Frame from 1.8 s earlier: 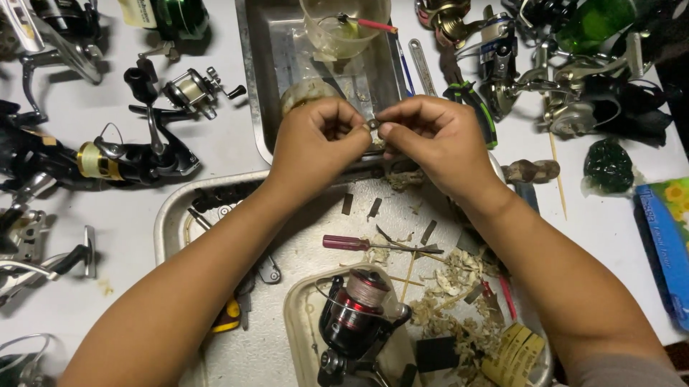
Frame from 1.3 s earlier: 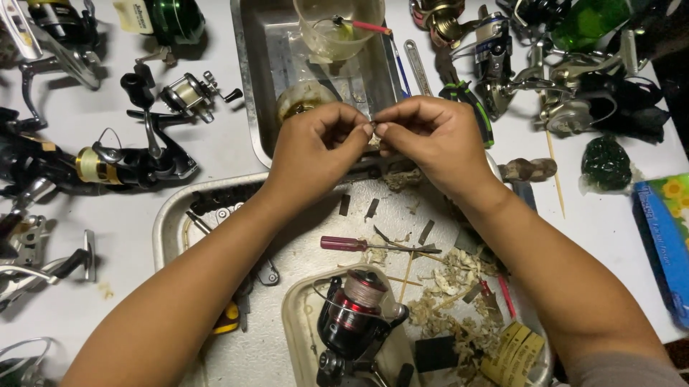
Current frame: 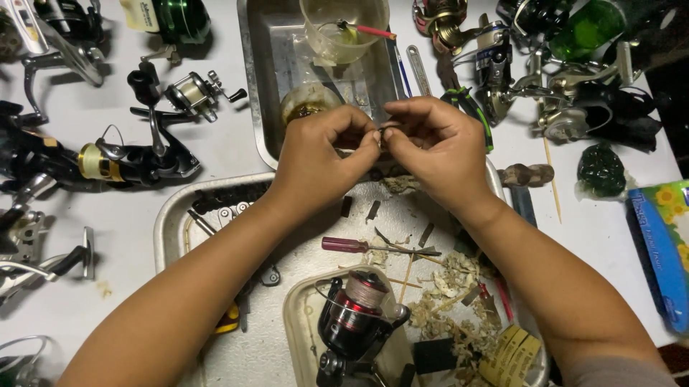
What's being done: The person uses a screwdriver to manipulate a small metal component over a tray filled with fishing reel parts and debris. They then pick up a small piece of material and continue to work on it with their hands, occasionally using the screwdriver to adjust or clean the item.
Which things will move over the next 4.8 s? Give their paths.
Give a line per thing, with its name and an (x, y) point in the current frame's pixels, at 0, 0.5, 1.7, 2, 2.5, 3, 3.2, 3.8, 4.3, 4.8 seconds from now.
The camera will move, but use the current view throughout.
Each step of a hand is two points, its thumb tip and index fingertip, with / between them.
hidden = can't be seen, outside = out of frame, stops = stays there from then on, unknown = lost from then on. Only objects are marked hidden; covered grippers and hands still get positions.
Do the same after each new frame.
small metal ring component: (381, 130) (375, 137) (381, 143) (381, 149) (386, 126) (386, 143) (379, 157) (388, 125) (381, 145) (373, 156)
left hand: (377, 136)/(375, 139) (372, 142)/(371, 141) (374, 146)/(372, 146) (379, 150)/(372, 150) (379, 130)/(382, 130) (381, 144)/(382, 144) (370, 160)/(368, 153) (383, 131)/(382, 132) (373, 149)/(372, 154) (365, 162)/(361, 166)
right hand: (387, 131)/(390, 105) (380, 131)/(373, 121) (384, 138)/(382, 101) (381, 143)/(377, 112) (391, 129)/(402, 82) (391, 139)/(392, 87) (386, 151)/(369, 119) (389, 133)/(415, 63) (385, 150)/(406, 82) (379, 163)/(374, 108)

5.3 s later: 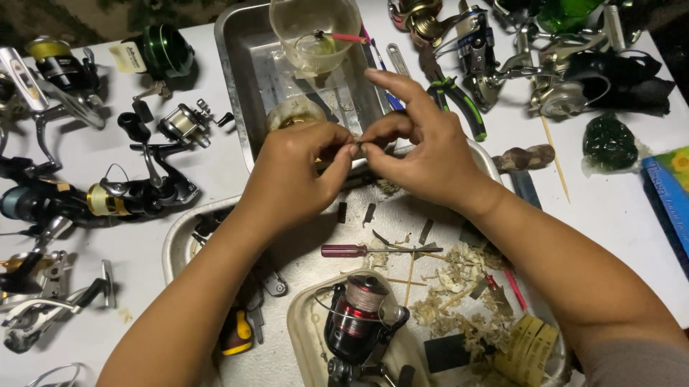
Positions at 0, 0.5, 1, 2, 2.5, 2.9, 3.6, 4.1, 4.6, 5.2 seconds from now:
left hand: (351, 150)/(350, 149) (351, 160)/(350, 166) (356, 137)/(358, 142) (349, 140)/(350, 149) (350, 138)/(356, 138) (353, 137)/(360, 134) (357, 145)/(360, 134) (349, 136)/(356, 128) (360, 140)/(363, 129) (355, 133)/(355, 123)
right hand: (365, 150)/(371, 76) (366, 158)/(351, 87) (365, 141)/(378, 64) (366, 132)/(363, 122) (365, 137)/(359, 125) (368, 134)/(367, 111) (363, 140)/(365, 117) (371, 136)/(376, 96) (371, 138)/(367, 97) (371, 135)/(382, 79)

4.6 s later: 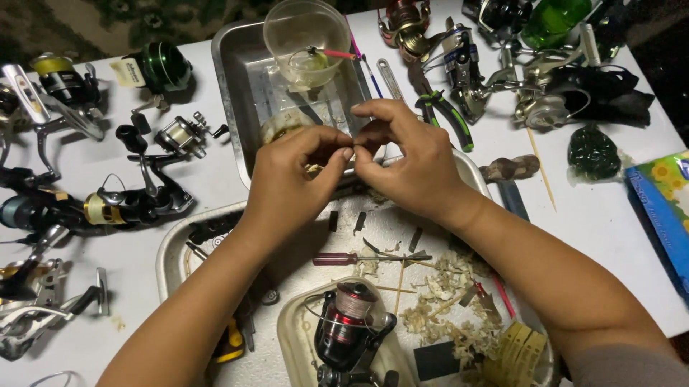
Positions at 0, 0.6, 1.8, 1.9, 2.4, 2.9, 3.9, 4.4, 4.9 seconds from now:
right hand: (359, 148)/(353, 110) (359, 145)/(368, 93) (360, 149)/(367, 98) (356, 154)/(359, 105) (359, 144)/(370, 91) (357, 151)/(363, 95) (355, 150)/(356, 101) (359, 145)/(372, 85) (360, 151)/(368, 84)

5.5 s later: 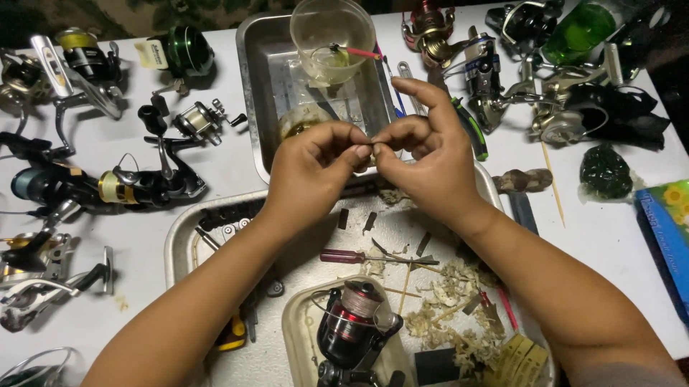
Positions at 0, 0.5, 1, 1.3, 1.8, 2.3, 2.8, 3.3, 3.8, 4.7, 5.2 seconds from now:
small metal ring component: (371, 145) (373, 147) (369, 143) (373, 147) (373, 147) (370, 148) (370, 149) (373, 138) (381, 127) (369, 132) (369, 134)
left hand: (363, 146)/(365, 134) (366, 150)/(372, 141) (366, 147)/(368, 145) (369, 152)/(369, 147) (366, 154)/(369, 145) (359, 152)/(364, 143) (361, 151)/(368, 143) (364, 141)/(363, 129) (352, 136)/(355, 122) (361, 134)/(358, 121) (363, 141)/(362, 126)
right hand: (379, 150)/(400, 76) (378, 145)/(383, 100) (375, 147)/(397, 83) (379, 149)/(397, 93) (382, 149)/(404, 83) (378, 150)/(404, 79) (380, 153)/(406, 80) (379, 141)/(394, 88) (381, 135)/(381, 110) (372, 140)/(369, 129) (376, 136)/(370, 132)

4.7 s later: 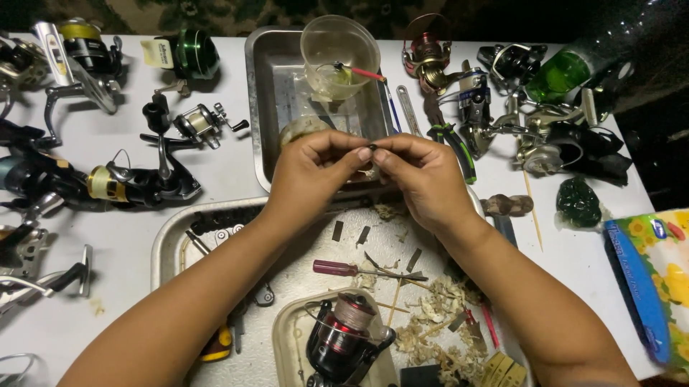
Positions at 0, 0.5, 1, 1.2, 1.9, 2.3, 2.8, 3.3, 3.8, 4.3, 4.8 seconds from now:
small metal ring component: (372, 147) (373, 149) (370, 154) (368, 155) (365, 167) (380, 151) (376, 152) (371, 149) (366, 134) (367, 163) (376, 194)
left hand: (366, 149)/(363, 136) (367, 156)/(368, 142) (358, 160)/(359, 126) (356, 162)/(358, 124) (357, 155)/(361, 139) (346, 138)/(348, 118) (356, 146)/(368, 132) (341, 107)/(352, 93) (339, 108)/(344, 92) (355, 162)/(356, 146) (364, 197)/(370, 184)
right hand: (375, 156)/(372, 145) (379, 152)/(373, 148) (378, 153)/(375, 155) (373, 155)/(370, 157) (371, 166)/(368, 166) (384, 154)/(378, 157) (381, 156)/(377, 157) (377, 150)/(372, 154) (373, 136)/(367, 136) (373, 165)/(371, 163) (378, 199)/(374, 196)

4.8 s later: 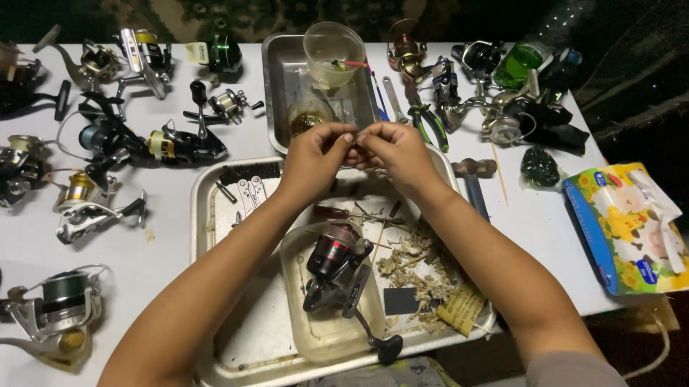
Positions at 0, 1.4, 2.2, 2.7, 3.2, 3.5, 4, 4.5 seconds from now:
small metal ring component: (355, 137) (354, 172) (357, 174) (352, 177) stops
left hand: (346, 137)/(351, 131) (349, 173)/(351, 171) (354, 179)/(352, 177) (348, 178)/(346, 177) stops
right hand: (357, 140)/(355, 140) (356, 177)/(354, 173) (362, 175)/(357, 176) (358, 177)/(352, 178) stops

